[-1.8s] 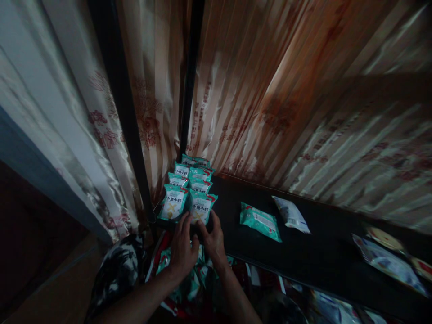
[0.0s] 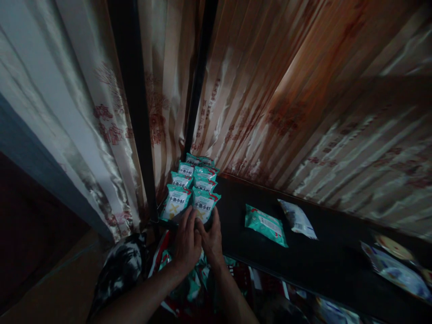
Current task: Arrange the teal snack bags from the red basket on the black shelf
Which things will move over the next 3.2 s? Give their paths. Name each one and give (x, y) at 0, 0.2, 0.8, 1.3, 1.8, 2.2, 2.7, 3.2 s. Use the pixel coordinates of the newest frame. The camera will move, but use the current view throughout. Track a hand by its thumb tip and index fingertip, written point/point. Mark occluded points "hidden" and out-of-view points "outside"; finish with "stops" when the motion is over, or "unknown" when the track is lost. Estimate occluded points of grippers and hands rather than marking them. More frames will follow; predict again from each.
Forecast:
left hand: (194, 230)/(196, 211) (193, 229)/(196, 210) (194, 228)/(196, 210) (194, 230)/(196, 210) (195, 231)/(197, 210) (196, 234)/(200, 214) (198, 239)/(202, 218) (201, 246)/(206, 226)
right hand: (200, 219)/(213, 207) (198, 218)/(213, 205) (198, 217)/(213, 205) (199, 217)/(215, 204) (201, 217)/(214, 204) (206, 221)/(216, 209) (210, 226)/(213, 214) (214, 231)/(216, 219)

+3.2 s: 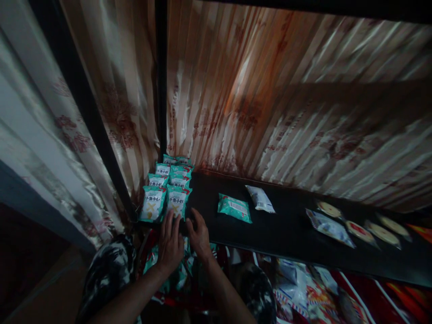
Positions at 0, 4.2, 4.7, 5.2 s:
left hand: (178, 233)/(180, 215) (176, 260)/(176, 257) unknown
right hand: (189, 219)/(191, 209) (198, 288)/(194, 271) (197, 300)/(182, 280) (191, 298)/(178, 284)

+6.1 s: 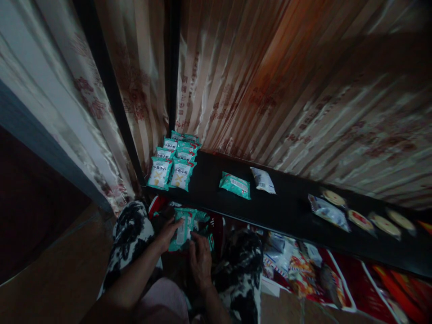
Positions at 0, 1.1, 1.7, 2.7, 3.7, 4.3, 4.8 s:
teal snack bag: (182, 230) (186, 237) (193, 235) (191, 226) (196, 228) (197, 222) (199, 225)
right hand: (193, 243)/(191, 235) (196, 242)/(191, 234) (202, 237)/(196, 236) (203, 229)/(202, 224) (204, 234)/(202, 224) (199, 234)/(200, 221) (195, 236)/(198, 221)

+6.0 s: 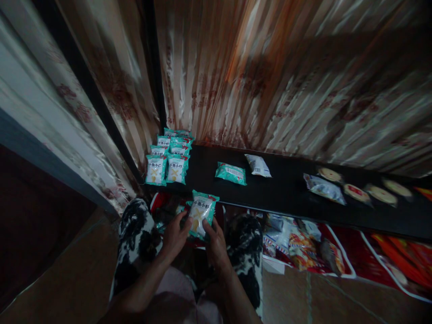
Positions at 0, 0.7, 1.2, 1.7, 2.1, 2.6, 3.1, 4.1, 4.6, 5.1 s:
teal snack bag: (201, 215) (199, 214) (201, 213) (202, 213) (203, 211) (198, 212) (191, 226) (199, 224) stops
left hand: (191, 218)/(189, 212) (190, 216)/(188, 211) (190, 216)/(189, 211) (190, 215)/(189, 210) (192, 215)/(189, 208) (187, 212)/(181, 204) (180, 218)/(184, 201) (196, 210)/(198, 199) (193, 209)/(195, 205) (190, 208)/(190, 206)
right hand: (206, 220)/(203, 211) (202, 222)/(202, 211) (202, 223)/(202, 212) (200, 224)/(202, 213) (201, 222)/(203, 213) (203, 220)/(207, 211) (211, 219)/(214, 210) (201, 225)/(200, 218) (201, 224)/(199, 219) (208, 220)/(210, 209)

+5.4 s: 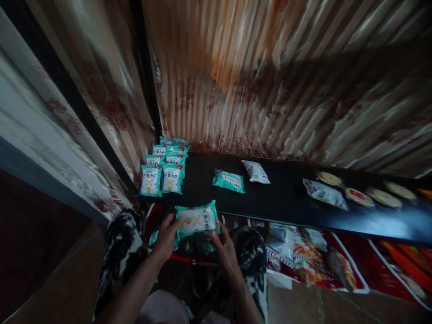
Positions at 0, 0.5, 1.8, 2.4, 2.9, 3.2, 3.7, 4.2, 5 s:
teal snack bag: (196, 221) (206, 217) (203, 181) (202, 173) (204, 165) (204, 159) (202, 153) (199, 150) (197, 149)
left hand: (184, 218)/(182, 214) (194, 223)/(190, 219) (195, 201)/(192, 188) (195, 192)/(195, 180) (197, 184)/(196, 171) (198, 179)/(197, 166) (197, 171)/(197, 161) (196, 167)/(194, 158) (197, 165)/(194, 158)
right hand: (212, 230)/(214, 219) (209, 224)/(210, 214) (204, 190)/(208, 186) (204, 184)/(205, 180) (205, 175)/(206, 172) (205, 169)/(207, 167) (204, 162)/(206, 161) (202, 157)/(204, 157) (199, 157)/(202, 152)

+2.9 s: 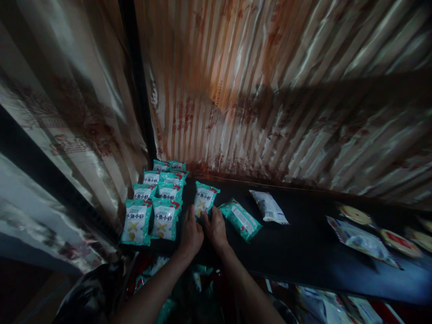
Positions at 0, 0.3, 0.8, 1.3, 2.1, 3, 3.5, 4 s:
teal snack bag: (204, 200) (204, 192) (202, 183) (198, 178) (195, 177) (195, 180) stops
teal snack bag: (240, 220) (240, 220) (240, 220) (240, 220) (240, 220) (240, 220) (232, 218) (227, 242)
left hand: (196, 225)/(195, 205) (197, 217)/(195, 199) (196, 205)/(195, 190) (194, 199)/(192, 187) (196, 197)/(192, 187) (205, 207)/(205, 198) (226, 229)/(226, 217) (218, 264)/(218, 246)
right hand: (206, 212)/(206, 207) (206, 203)/(207, 199) (203, 193)/(205, 190) (200, 185)/(203, 184) (197, 185)/(201, 179) (214, 193)/(212, 188) (237, 218)/(238, 209) (229, 255)/(233, 235)

